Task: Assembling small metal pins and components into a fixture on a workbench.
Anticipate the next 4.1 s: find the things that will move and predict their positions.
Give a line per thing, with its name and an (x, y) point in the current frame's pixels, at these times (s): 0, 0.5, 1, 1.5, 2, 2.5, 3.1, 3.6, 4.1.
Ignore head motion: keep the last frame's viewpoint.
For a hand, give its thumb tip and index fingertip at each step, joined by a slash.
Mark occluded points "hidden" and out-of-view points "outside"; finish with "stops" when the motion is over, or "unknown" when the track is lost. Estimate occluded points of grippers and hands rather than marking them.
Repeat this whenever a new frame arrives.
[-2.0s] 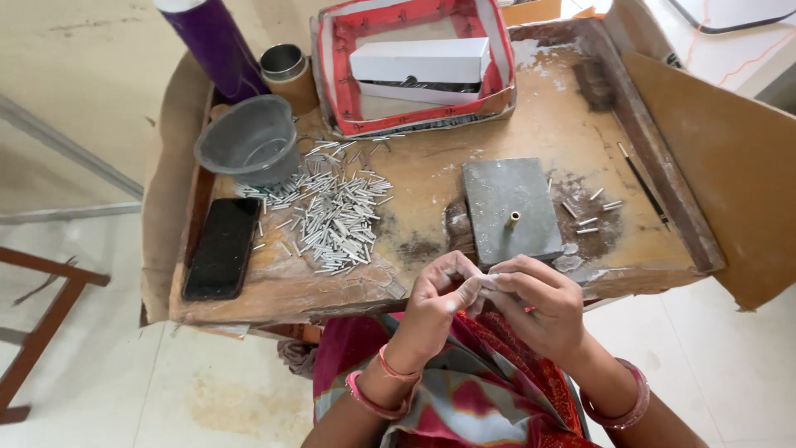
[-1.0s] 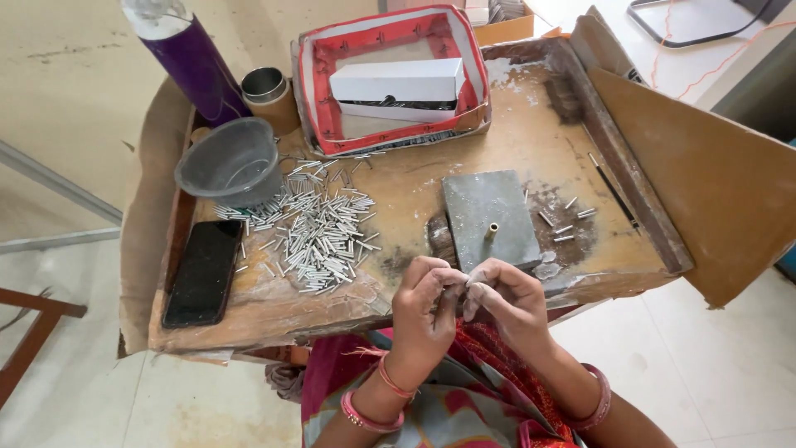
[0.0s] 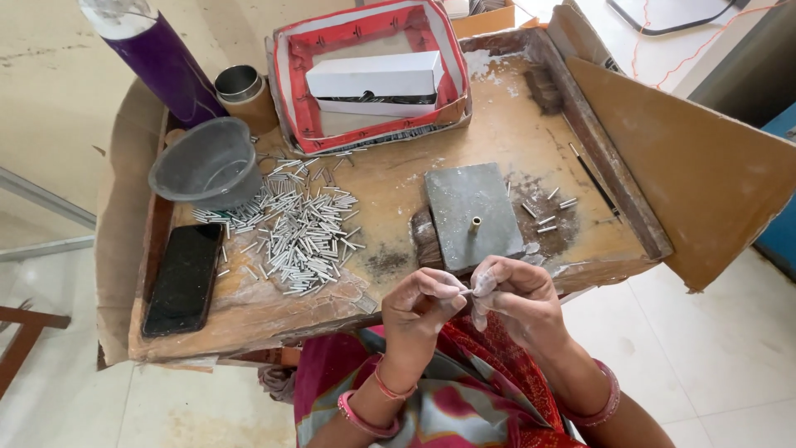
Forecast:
small silver metal pin: (465, 292) (465, 298) (464, 294) (469, 302) (470, 303) (504, 245) (524, 224) stops
left hand: (461, 301)/(451, 297) (463, 306)/(450, 303) (459, 301)/(446, 298) (463, 301)/(457, 304) (465, 304)/(459, 308) (460, 290)/(434, 259) (417, 293)/(409, 244) (421, 272)/(421, 262) (451, 294)/(452, 285)
right hand: (488, 297)/(487, 292) (480, 300)/(477, 287) (485, 299)/(477, 281) (479, 303)/(482, 296) (482, 303)/(483, 293) (513, 247)/(518, 246) (431, 269)/(430, 258) (432, 270)/(431, 258) (463, 288)/(456, 292)

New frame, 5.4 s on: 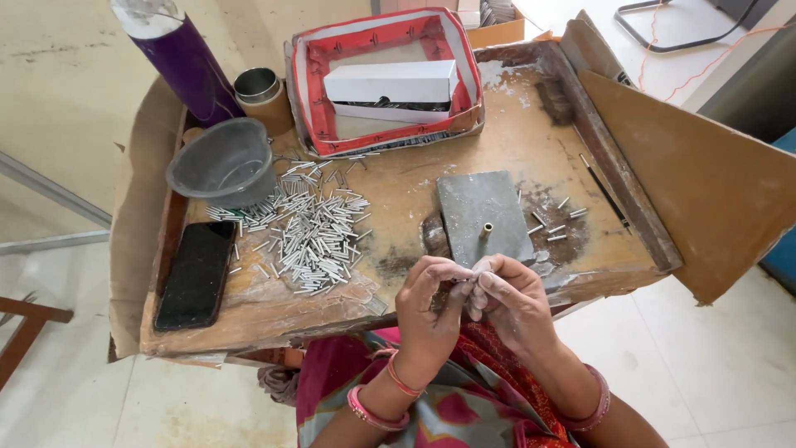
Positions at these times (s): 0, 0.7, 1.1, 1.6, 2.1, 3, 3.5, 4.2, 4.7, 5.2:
small silver metal pin: hidden (472, 290) (482, 299) (482, 298) (484, 294) (481, 300) (475, 296) (480, 306) stops
small translucent paper piece: (479, 270) (486, 290) (492, 290) (491, 293) hidden hidden hidden hidden hidden hidden
left hand: (464, 280)/(464, 273) (467, 303)/(473, 298) (476, 307)/(462, 303) (475, 306)/(461, 303) (474, 303)/(463, 300) (479, 305)/(468, 303) (468, 297)/(459, 297) (473, 301)/(470, 311) stops
right hand: (488, 278)/(481, 280) (491, 307)/(487, 300) (501, 301)/(497, 297) (499, 299)/(498, 287) (491, 307)/(487, 270) (494, 303)/(496, 294) (494, 312)/(501, 278) (492, 304)/(494, 297) (490, 308)/(494, 300) (487, 310)/(489, 303)

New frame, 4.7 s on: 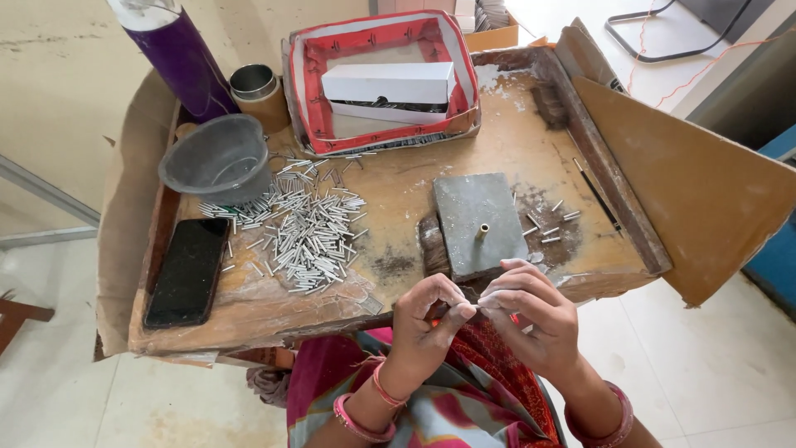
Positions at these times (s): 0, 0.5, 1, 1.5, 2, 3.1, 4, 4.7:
small silver metal pin: (476, 306) (476, 304) (514, 252) (556, 218) stops
small translucent paper piece: hidden hidden hidden hidden hidden (458, 294) (469, 284) (477, 291)
left hand: (471, 306)/(462, 311) (472, 302)/(462, 312) (456, 304)/(433, 273) (425, 305)/(415, 251) (430, 283)/(431, 266) (451, 295)/(449, 297) (441, 278)/(443, 271) (470, 308)/(475, 299)
right hand: (485, 307)/(489, 300) (481, 309)/(484, 302) (519, 259)/(521, 258) (443, 278)/(440, 265) (442, 279)/(440, 267) (463, 308)/(464, 291) (471, 293)/(471, 285) (493, 304)/(481, 294)

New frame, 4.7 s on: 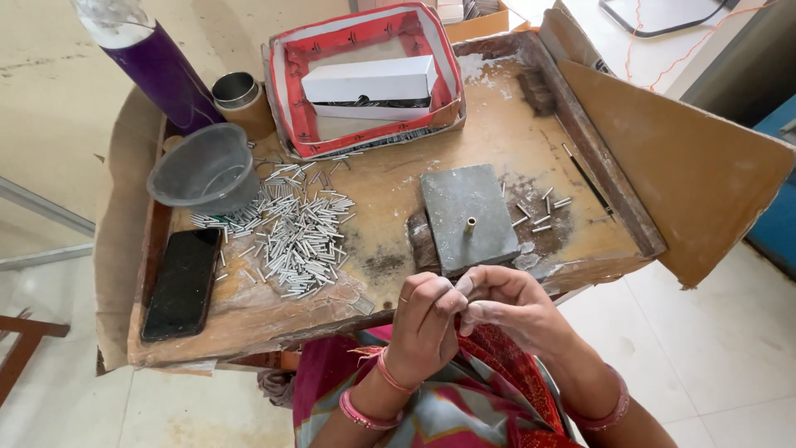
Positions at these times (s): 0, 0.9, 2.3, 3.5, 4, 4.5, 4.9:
small silver metal pin: hidden (470, 297) (476, 305) (525, 234) stops
small translucent paper piece: (464, 286) (482, 289) hidden hidden hidden hidden hidden
left hand: (457, 303)/(460, 294) (468, 303)/(453, 301) (468, 304)/(460, 307) (419, 234)/(409, 205) (412, 205)/(417, 196) (409, 247)/(410, 242) (416, 260)/(410, 256)
right hand: (482, 298)/(469, 288) (483, 300)/(482, 291) (487, 303)/(487, 297) (527, 238)/(533, 233) (443, 262)/(444, 256) (426, 261)/(424, 250) (424, 261)/(425, 252)

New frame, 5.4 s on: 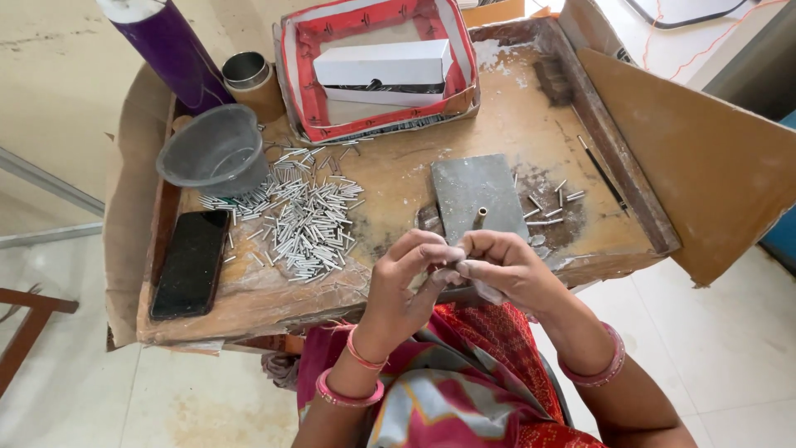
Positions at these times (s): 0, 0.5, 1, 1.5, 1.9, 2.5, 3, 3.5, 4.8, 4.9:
small translucent paper piece: (459, 258) (453, 266) (445, 271) (439, 276) (446, 278) (475, 258) (476, 275) (495, 281) hidden hidden
left hand: (452, 274)/(454, 254) (439, 270)/(440, 265) (400, 253)/(395, 253) (433, 271)/(433, 275) (339, 261)/(340, 243) (459, 275)/(460, 267) (463, 291)/(468, 280) (475, 295)/(461, 291) (471, 283)/(467, 289) (471, 280)/(467, 288)
right hand: (466, 266)/(461, 268) (460, 276)/(462, 264) (439, 261)/(439, 245) (447, 280)/(446, 270) (447, 283)/(447, 272) (484, 261)/(476, 263) (486, 294)/(476, 281) (503, 292)/(500, 285) (495, 288)/(490, 268) (496, 286)/(492, 274)

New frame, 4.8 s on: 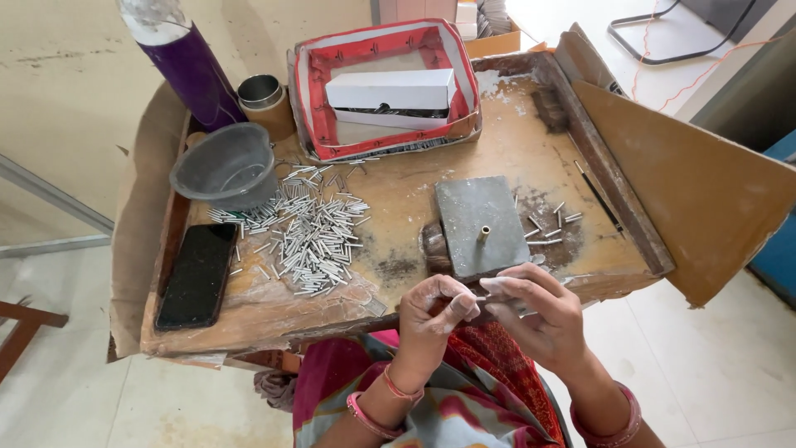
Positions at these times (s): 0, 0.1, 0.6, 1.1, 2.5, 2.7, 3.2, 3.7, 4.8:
small silver metal pin: (480, 299) (479, 300) (482, 303) (487, 309) (541, 240) (543, 239) stops
left hand: (471, 298)/(467, 303) (471, 295)/(468, 303) (478, 303)/(468, 304) (483, 306)/(473, 312) (484, 300)/(436, 227) (463, 269)/(431, 221) (399, 230)/(423, 209) (426, 263)/(427, 253) (441, 294)/(450, 288)
right hand: (495, 301)/(490, 282) (496, 300)/(492, 288) (492, 305)/(499, 299) (494, 313)/(498, 308) (552, 241)/(558, 231) (525, 253)/(527, 250) (444, 287)/(441, 275) (444, 269)/(444, 260) (470, 288)/(460, 289)

